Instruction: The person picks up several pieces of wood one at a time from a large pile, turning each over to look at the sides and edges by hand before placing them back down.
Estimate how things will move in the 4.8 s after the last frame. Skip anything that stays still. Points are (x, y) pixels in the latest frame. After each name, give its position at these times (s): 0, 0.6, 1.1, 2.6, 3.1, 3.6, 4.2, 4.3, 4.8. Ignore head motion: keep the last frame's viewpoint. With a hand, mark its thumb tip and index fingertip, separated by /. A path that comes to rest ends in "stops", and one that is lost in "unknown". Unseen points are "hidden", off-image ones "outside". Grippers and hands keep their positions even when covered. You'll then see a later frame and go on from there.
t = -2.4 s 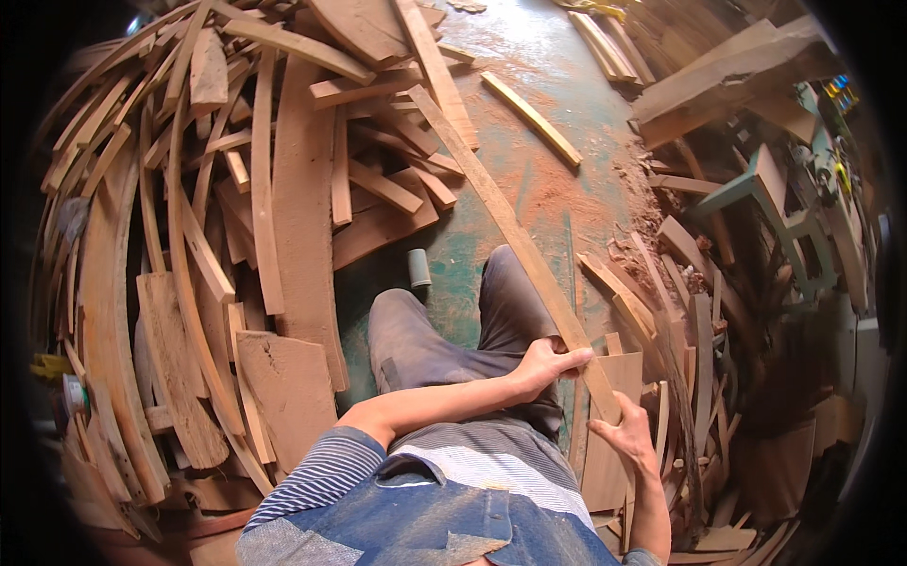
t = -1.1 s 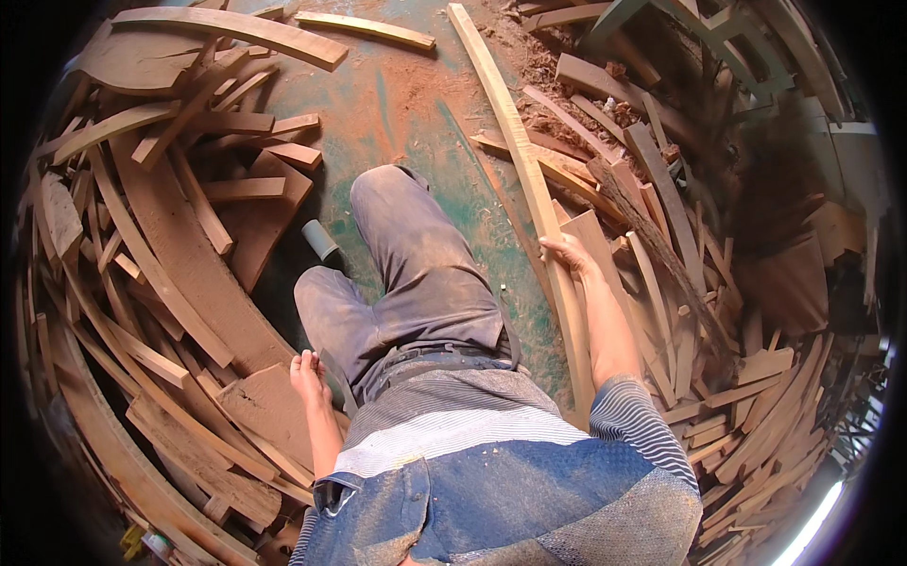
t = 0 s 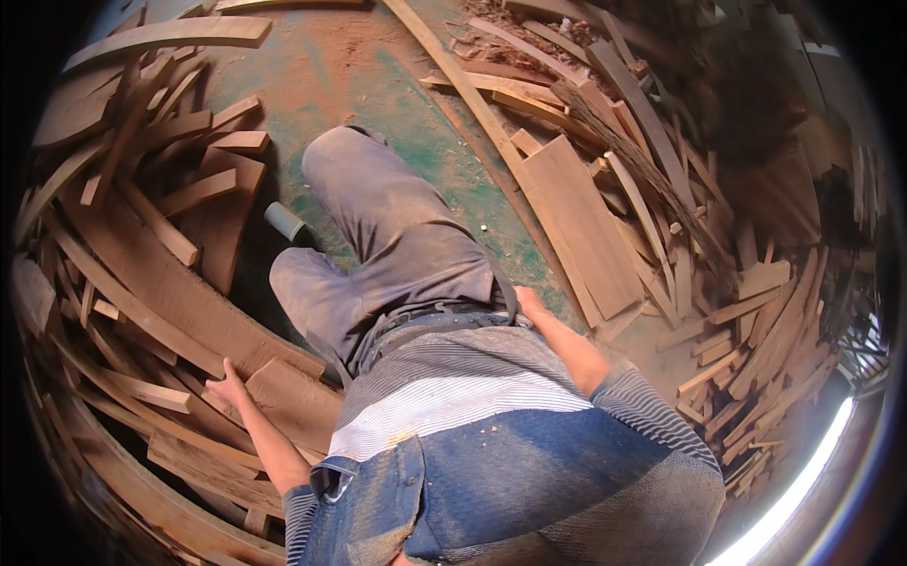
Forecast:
slightly curved wood strip: (130, 301) (125, 291) (128, 311) (145, 304) (258, 108) (515, 121) (512, 94) (520, 96) (501, 93)
left hand: (226, 359)/(212, 374) (232, 334)/(218, 345) (290, 295)/(289, 291) (225, 216)/(236, 202) (407, 156)/(405, 134) (393, 189)/(388, 171) (396, 182)/(392, 167) stops
right hand: (509, 299)/(507, 294) (519, 219)/(517, 209) (334, 214)/(330, 197) (459, 262)/(430, 208) (467, 220)/(478, 173) (534, 183)/(528, 176) (543, 173)/(557, 155) (541, 173)/(555, 155) (524, 187)/(555, 150)

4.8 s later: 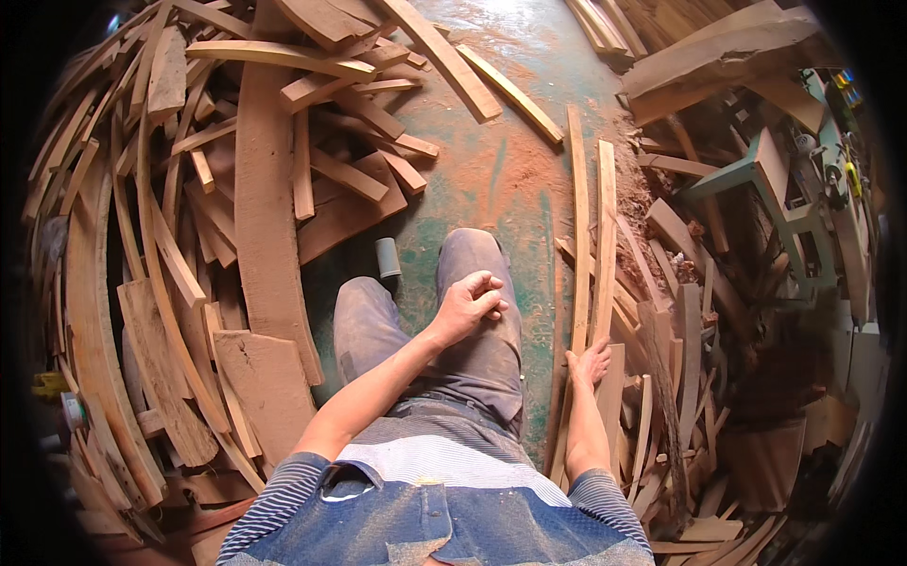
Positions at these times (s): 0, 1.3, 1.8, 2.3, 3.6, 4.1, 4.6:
slightly curved wood strip: (604, 276) (464, 220) (464, 220) (464, 220) (464, 220) hidden hidden
pale curved wood strip: (281, 55) (281, 55) (284, 52) (269, 80) (584, 219) (603, 269) (600, 259)
left hand: (498, 295)/(501, 283) (372, 320)/(366, 316) stops
right hand: (570, 356)/(611, 339) (464, 191)/(471, 175) (386, 85)/(404, 60) (341, 137)/(349, 144) (563, 342)/(585, 312) (578, 372)/(609, 359) (583, 366)/(606, 350)

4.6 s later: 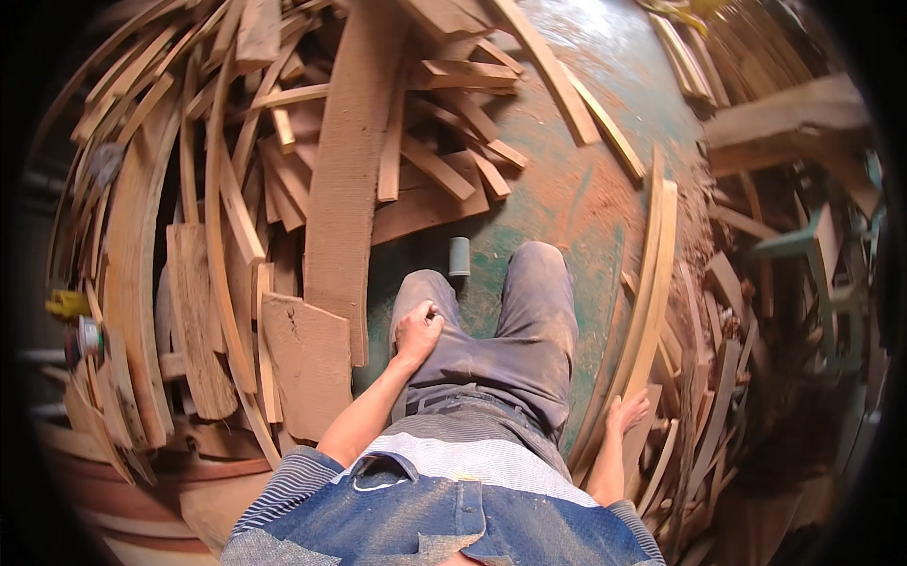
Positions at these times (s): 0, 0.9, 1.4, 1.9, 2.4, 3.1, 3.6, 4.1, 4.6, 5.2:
pale curved wood strip: (658, 297) (659, 254) stops
short thick wood block: (465, 74) (465, 74) (465, 74) (490, 83) (568, 243) (591, 304) (685, 330) (679, 307) stops
right hand: (621, 398)/(646, 387) (391, 193)/(392, 197) (425, 139)/(434, 144) (456, 90)/(468, 80) (597, 303)/(589, 283) (604, 365)/(587, 348) (653, 385)/(671, 370) (643, 387)/(671, 379) (548, 247)/(559, 234) (455, 156)/(462, 153)

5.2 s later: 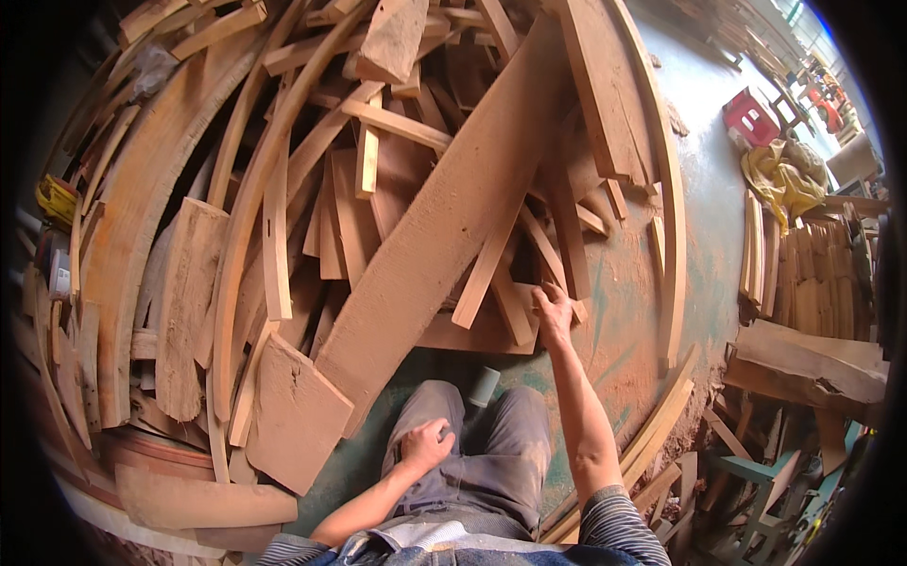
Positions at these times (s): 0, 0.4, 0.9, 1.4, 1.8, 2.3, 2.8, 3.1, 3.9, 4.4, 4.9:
short wide wood board: (296, 413) (296, 413) (296, 413) (284, 434) (243, 423) (247, 434) stops
long wide wood plank: (442, 226) (442, 226) (442, 226) (442, 226) (442, 226) (426, 263) (396, 314) (385, 375) (320, 495) (169, 553) hidden
left hand: (450, 435)/(445, 428) (453, 432)/(449, 421) (341, 439)/(351, 441) (288, 455)/(297, 447) (210, 393)/(214, 390) (344, 371)/(318, 346) (305, 434)/(293, 413) (275, 478)/(256, 462) outside/(252, 559) outside outside
right hand: (531, 289)/(537, 283) (500, 331)/(503, 321) (538, 399)/(543, 387) (527, 404)/(534, 390) (520, 407)/(528, 393) (522, 410)/(530, 397) (460, 369)/(458, 364) (434, 363)/(427, 351) (371, 495)/(360, 459) outside unknown

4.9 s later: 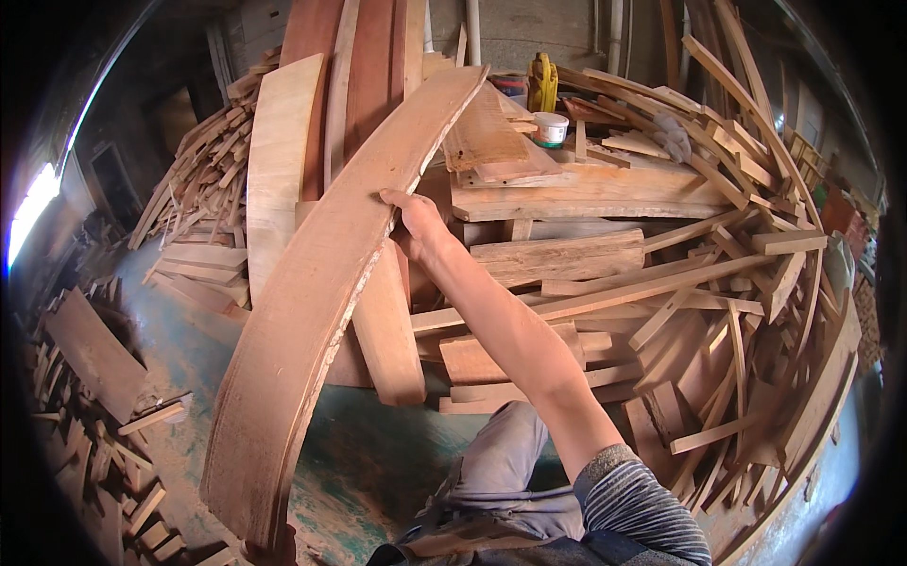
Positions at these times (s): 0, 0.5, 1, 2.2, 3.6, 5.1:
long wide wood plank: (326, 269) (382, 224) (491, 144) (545, 122) hidden hidden
long pale square wood strip: (716, 433) (716, 433) (716, 433) (716, 433) (746, 412) (699, 405)
left hand: (257, 527)/(253, 514) (335, 441)/(298, 400) (473, 170)/(475, 173) (509, 131)/(511, 152) (559, 440)/(551, 431) (590, 424)/(589, 414)
right hand: (384, 190)/(375, 193) (461, 242)/(449, 248) (644, 460)/(639, 455) (617, 550)/(614, 545) (676, 460)/(670, 461) (568, 442)/(573, 441)

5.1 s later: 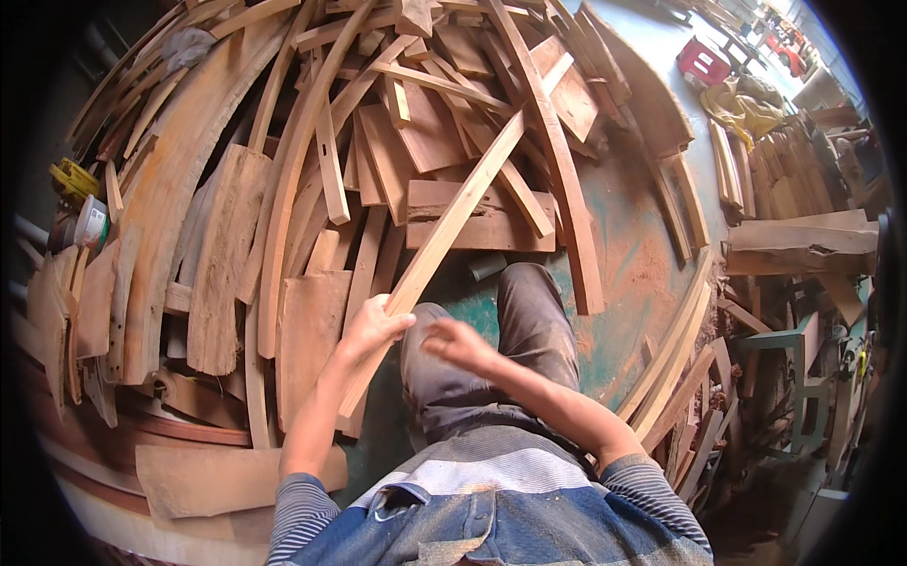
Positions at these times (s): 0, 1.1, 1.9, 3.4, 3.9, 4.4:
long pale square wood strip: (456, 215) (512, 261) (603, 222) (688, 357) (678, 378) (668, 384)
long reddish wood strip: (557, 149) (627, 264) (634, 282) (638, 292) stops
left hand: (412, 322)/(400, 313) (386, 420)/(381, 411) (535, 311)/(535, 292) (602, 374)/(607, 369) stops
right hand: (424, 349)/(425, 337) (598, 356)/(611, 344) (602, 347)/(609, 343) (635, 448)/(645, 447) (650, 433)/(635, 432) (646, 433)/(629, 427)

